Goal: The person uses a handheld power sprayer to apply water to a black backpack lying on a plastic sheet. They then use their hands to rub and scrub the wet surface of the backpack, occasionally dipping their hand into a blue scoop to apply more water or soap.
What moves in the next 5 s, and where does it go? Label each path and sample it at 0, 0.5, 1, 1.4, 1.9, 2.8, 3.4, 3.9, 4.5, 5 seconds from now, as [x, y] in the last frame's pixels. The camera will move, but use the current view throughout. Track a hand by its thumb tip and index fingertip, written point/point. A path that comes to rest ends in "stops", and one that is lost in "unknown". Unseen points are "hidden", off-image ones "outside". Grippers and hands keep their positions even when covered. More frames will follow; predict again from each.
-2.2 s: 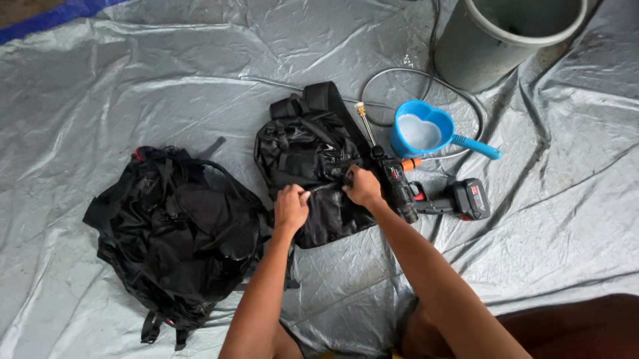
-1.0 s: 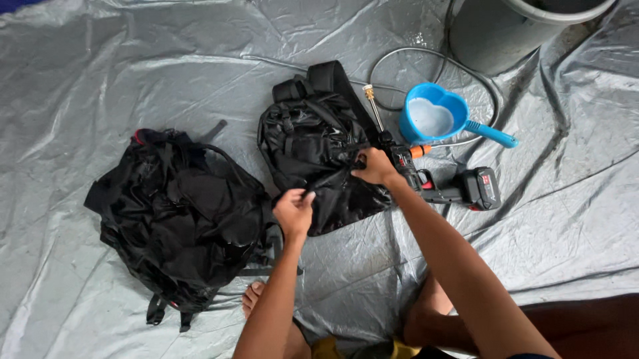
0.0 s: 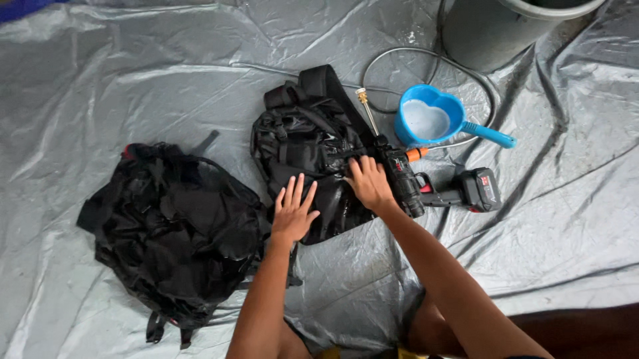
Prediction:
small wet black backpack: [312, 158] [316, 157] [328, 148] [328, 148] [316, 155] [312, 153] stops
small dark scrub brush: [357, 162] [367, 135] [413, 116] [414, 113] [332, 173] hidden hidden hidden hidden hidden
left hand: [318, 213]/[316, 183] [338, 162]/[338, 147] [388, 139]/[410, 108] [384, 141]/[409, 109] [322, 199]/[319, 179] [314, 243]/[305, 178] stops
right hand: [347, 179]/[351, 159] [358, 147]/[361, 121] [420, 125]/[416, 109] [417, 119]/[412, 102] [331, 183]/[324, 163] [317, 191]/[314, 168] [340, 175]/[341, 153] [339, 178]/[341, 158] [349, 171]/[354, 154] [332, 176]/[330, 159]

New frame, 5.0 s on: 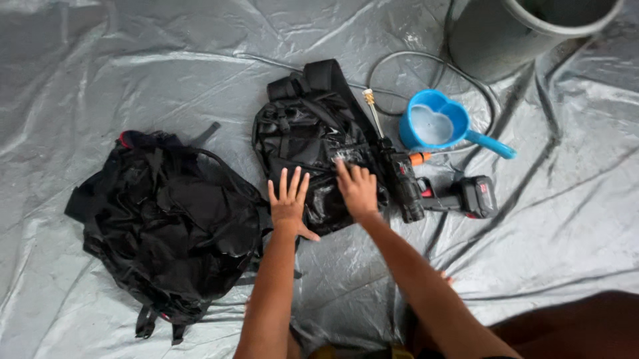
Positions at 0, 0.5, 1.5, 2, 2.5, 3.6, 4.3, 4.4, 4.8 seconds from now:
left hand: [314, 242]/[308, 174] [320, 237]/[310, 172] [296, 231]/[311, 174] [306, 240]/[308, 173] [303, 239]/[300, 168] [290, 230]/[300, 169] stops
right hand: [338, 176]/[337, 159] [341, 191]/[339, 173] [306, 208]/[320, 183] [307, 199]/[318, 178] [306, 183]/[317, 161] [304, 190]/[313, 168] [298, 226]/[304, 202] [300, 216]/[304, 192] [299, 203]/[307, 182]

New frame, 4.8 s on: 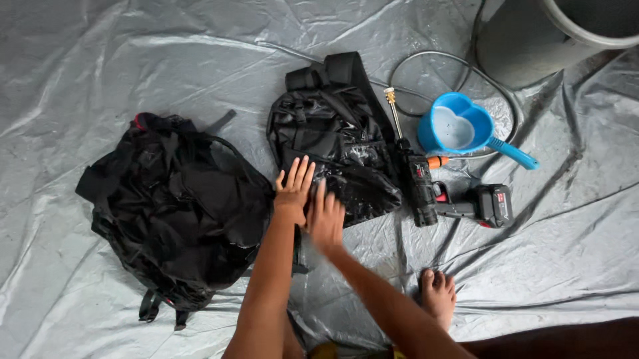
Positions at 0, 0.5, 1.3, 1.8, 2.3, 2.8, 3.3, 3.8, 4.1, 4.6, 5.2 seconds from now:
small dark scrub brush: hidden hidden hidden hidden [407, 150] [442, 125] [456, 113] [451, 118] [443, 129] [450, 122] [362, 176]
left hand: [301, 224]/[312, 164] [309, 233]/[315, 165] [303, 224]/[314, 164] [309, 233]/[314, 165] stops
right hand: [312, 201]/[322, 181] [328, 189]/[336, 168] [316, 219]/[319, 192] [322, 209]/[329, 183] [401, 159]/[423, 134] [446, 137]/[451, 125] [455, 126]/[468, 111] [449, 128]/[459, 111] [439, 137]/[443, 128] [464, 125]/[458, 119] [356, 184]/[374, 184]

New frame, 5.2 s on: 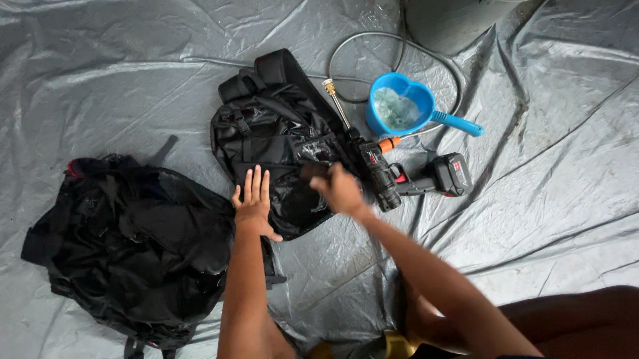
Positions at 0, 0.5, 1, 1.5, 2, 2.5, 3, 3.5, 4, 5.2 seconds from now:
small dark scrub brush: [315, 173] [292, 199] [283, 202] [281, 193] [280, 199] [279, 208] hidden hidden hidden [288, 214]
right hand: [310, 183]/[330, 178] [292, 210]/[284, 193] [280, 212]/[272, 194] [273, 199]/[273, 183] [272, 210]/[270, 194] [274, 224]/[271, 204] [279, 218]/[279, 202] [294, 212]/[293, 198] [315, 204]/[320, 191] [283, 226]/[280, 210]

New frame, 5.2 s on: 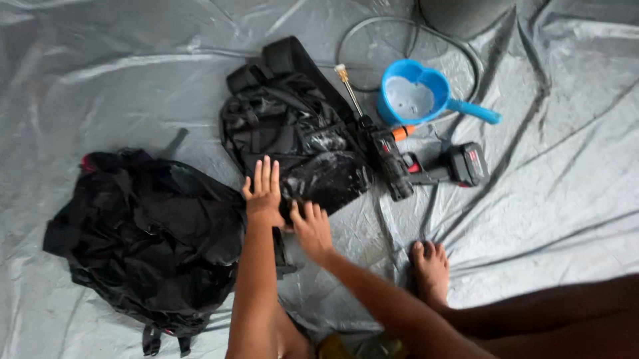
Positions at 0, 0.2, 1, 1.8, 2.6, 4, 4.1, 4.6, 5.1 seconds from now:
small dark scrub brush: [300, 207] [358, 162] [349, 178] [360, 146] [353, 151] [341, 159] [347, 138] [346, 143] [351, 160]
left hand: [285, 231]/[275, 163] [288, 233]/[275, 163] [292, 228]/[301, 157] [291, 228]/[323, 166] [294, 227]/[321, 165] [291, 220]/[320, 166] [292, 217]/[320, 165] [287, 210]/[314, 162] [287, 217]/[310, 158]
right hand: [295, 219]/[292, 203] [350, 167]/[356, 159] [335, 192]/[345, 173] [355, 161]/[356, 140] [342, 167]/[346, 147] [335, 172]/[332, 153] [339, 152]/[338, 132] [342, 160]/[338, 139] [342, 180]/[342, 155]

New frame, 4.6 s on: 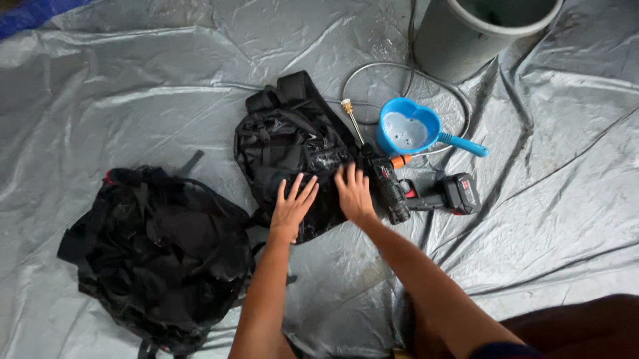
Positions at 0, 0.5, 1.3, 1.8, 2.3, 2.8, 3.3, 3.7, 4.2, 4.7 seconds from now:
small dark scrub brush: [347, 170] [351, 185] [349, 156] [344, 153] [346, 156] [350, 175] [345, 200] [329, 168] [322, 158] [323, 158]
left hand: [290, 230]/[317, 186] [290, 236]/[313, 182] [290, 223]/[312, 176] [291, 235]/[312, 174] [291, 230]/[312, 174] [290, 230]/[312, 174] [291, 232]/[311, 175] [292, 231]/[311, 174] [291, 220]/[312, 174] [294, 233]/[290, 174]
right hand: [343, 185]/[340, 166] [343, 203]/[343, 181] [342, 169]/[343, 151] [339, 165]/[334, 149] [341, 168]/[334, 152] [344, 200]/[337, 170] [339, 219]/[332, 196] [323, 186]/[318, 166] [316, 175]/[311, 156] [320, 173]/[313, 155]

